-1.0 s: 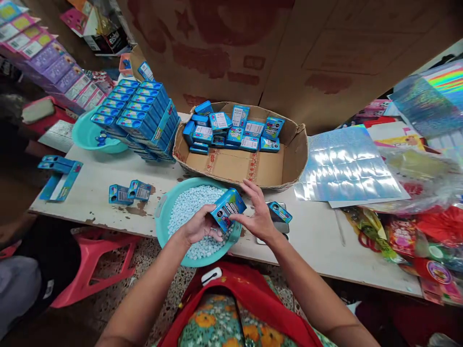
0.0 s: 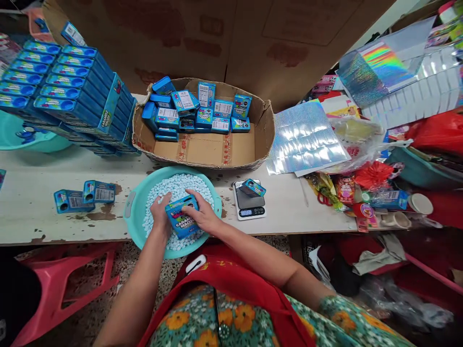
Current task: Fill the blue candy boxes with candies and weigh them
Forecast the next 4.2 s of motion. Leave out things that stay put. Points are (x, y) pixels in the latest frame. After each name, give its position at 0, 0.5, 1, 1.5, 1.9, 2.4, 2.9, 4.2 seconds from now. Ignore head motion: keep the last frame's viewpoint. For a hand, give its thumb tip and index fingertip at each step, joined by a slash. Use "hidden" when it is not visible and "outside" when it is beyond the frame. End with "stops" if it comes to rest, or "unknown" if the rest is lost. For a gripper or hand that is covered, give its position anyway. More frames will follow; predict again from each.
blue candy box: (183, 216) (178, 218) (180, 214) (176, 209) (174, 206) (178, 202) (186, 202) (178, 210)
left hand: (172, 193)/(170, 196) (165, 190)/(159, 192) (139, 191)/(151, 198) (144, 185)/(149, 194) (142, 181)/(150, 190) (141, 179)/(154, 181) (158, 175)/(163, 176) (138, 186)/(150, 199)
right hand: (181, 209)/(186, 192) (162, 226)/(180, 193) (173, 221)/(176, 207) (171, 215)/(172, 203) (171, 213)/(172, 201) (175, 208)/(174, 197) (184, 208)/(186, 195) (175, 216)/(176, 205)

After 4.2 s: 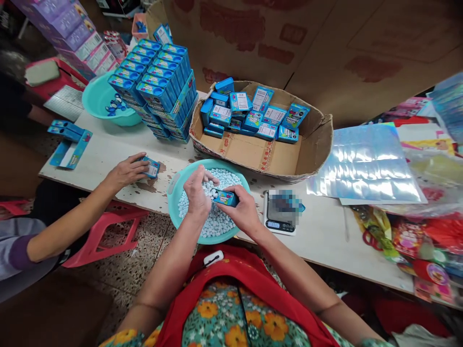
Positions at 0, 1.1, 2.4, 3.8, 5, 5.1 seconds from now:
blue candy box: (224, 198) (226, 193) (352, 233) (244, 198) (342, 239) (343, 241)
left hand: (202, 166)/(206, 180) (210, 161)/(212, 173) (282, 194)/(288, 184) unknown
right hand: (220, 202)/(223, 192) (223, 197)/(226, 189) (351, 235)/(367, 234) (244, 208)/(248, 197) (336, 241)/(340, 238) (338, 243)/(341, 240)

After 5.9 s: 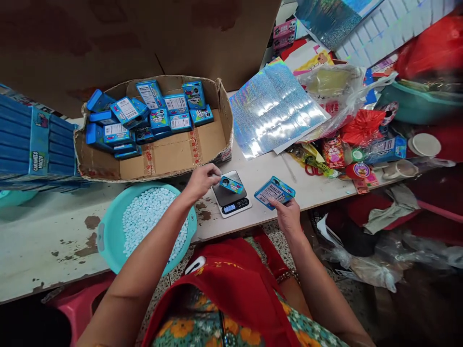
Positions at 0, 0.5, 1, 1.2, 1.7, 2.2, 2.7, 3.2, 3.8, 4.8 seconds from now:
blue candy box: (274, 193) (273, 190) (270, 195) (274, 197) (280, 197) (274, 197) (269, 196) (204, 209) (194, 232) (138, 221)
left hand: (221, 180)/(220, 178) (164, 204)/(162, 202) (213, 191)/(219, 189) (223, 182)/(231, 181) (176, 201)/(179, 196) (220, 188)/(227, 171) (227, 188)/(232, 180) (200, 219)/(198, 202) (161, 213)/(162, 213) (116, 235)/(107, 222)
right hand: (270, 199)/(277, 193) (268, 197)/(275, 191) (266, 201)/(273, 195) (270, 203)/(277, 198) (277, 202)/(284, 197) (266, 203)/(274, 197) (260, 201)/(267, 196) (226, 201)/(241, 183) (184, 248)/(191, 228) (188, 216)/(206, 188)

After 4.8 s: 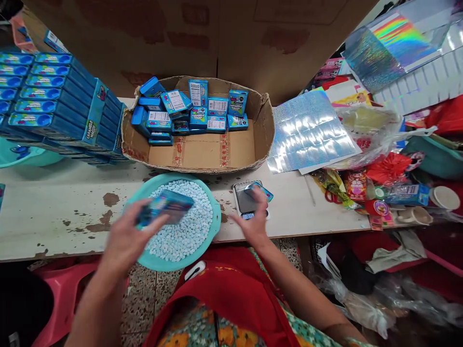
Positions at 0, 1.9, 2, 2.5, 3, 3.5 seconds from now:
blue candy box: (260, 192) (205, 206) (210, 206) (255, 196) (108, 207) (108, 207)
blue candy box: (166, 208) (96, 208) stops
right hand: (230, 214)/(252, 191) (190, 232)/(189, 217) (199, 230)/(198, 215) (260, 204)/(264, 194) (291, 203)/(291, 200) (289, 203)/(288, 200)

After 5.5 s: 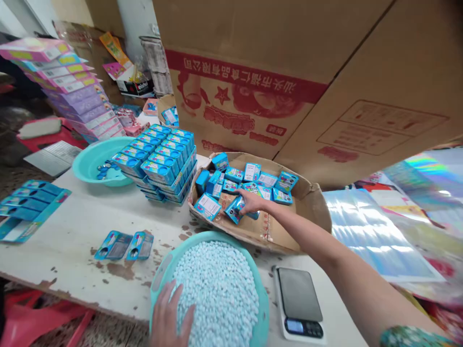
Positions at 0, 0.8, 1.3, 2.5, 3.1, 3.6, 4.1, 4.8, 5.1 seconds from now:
blue candy box: (236, 208) (296, 341) outside (237, 301) (244, 302) (243, 306) (258, 308) (252, 291) (239, 300)
left hand: (184, 316)/(178, 289) (212, 274)/(205, 274) unknown
right hand: (241, 214)/(235, 193) (303, 339)/(295, 332) outside/(352, 344) (231, 322)/(237, 297) (237, 321)/(244, 292) (238, 329)/(244, 300) (258, 324)/(260, 299) (252, 305)/(253, 287) (232, 322)/(236, 297)

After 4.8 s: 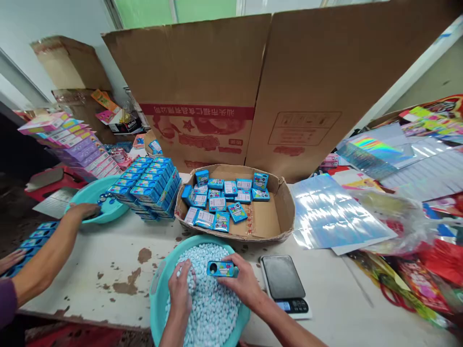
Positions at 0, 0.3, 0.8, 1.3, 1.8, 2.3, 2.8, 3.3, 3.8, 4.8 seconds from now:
blue candy box: (222, 269) (213, 276) (211, 276) (210, 276) (226, 281) (293, 271) stops
blue candy box: (205, 219) (205, 219) (205, 219) (205, 219) (205, 219) (206, 219) (231, 258) (246, 311) (275, 331) (271, 310)
left hand: (191, 261)/(189, 265) (185, 260)/(186, 264) (186, 250)/(188, 259) (190, 249)/(191, 260) (192, 253)/(195, 258) (213, 220)/(209, 211) (236, 250)/(229, 240) (218, 255)/(211, 252) (210, 261)/(206, 264) (199, 258)/(200, 263)
right hand: (221, 278)/(220, 264) (205, 292)/(207, 274) (204, 290)/(207, 271) (206, 289)/(210, 269) (225, 292)/(227, 270) (295, 273)/(299, 266) (246, 287)/(250, 255) (257, 298)/(235, 299) (281, 334)/(273, 324) (266, 317)/(272, 297)

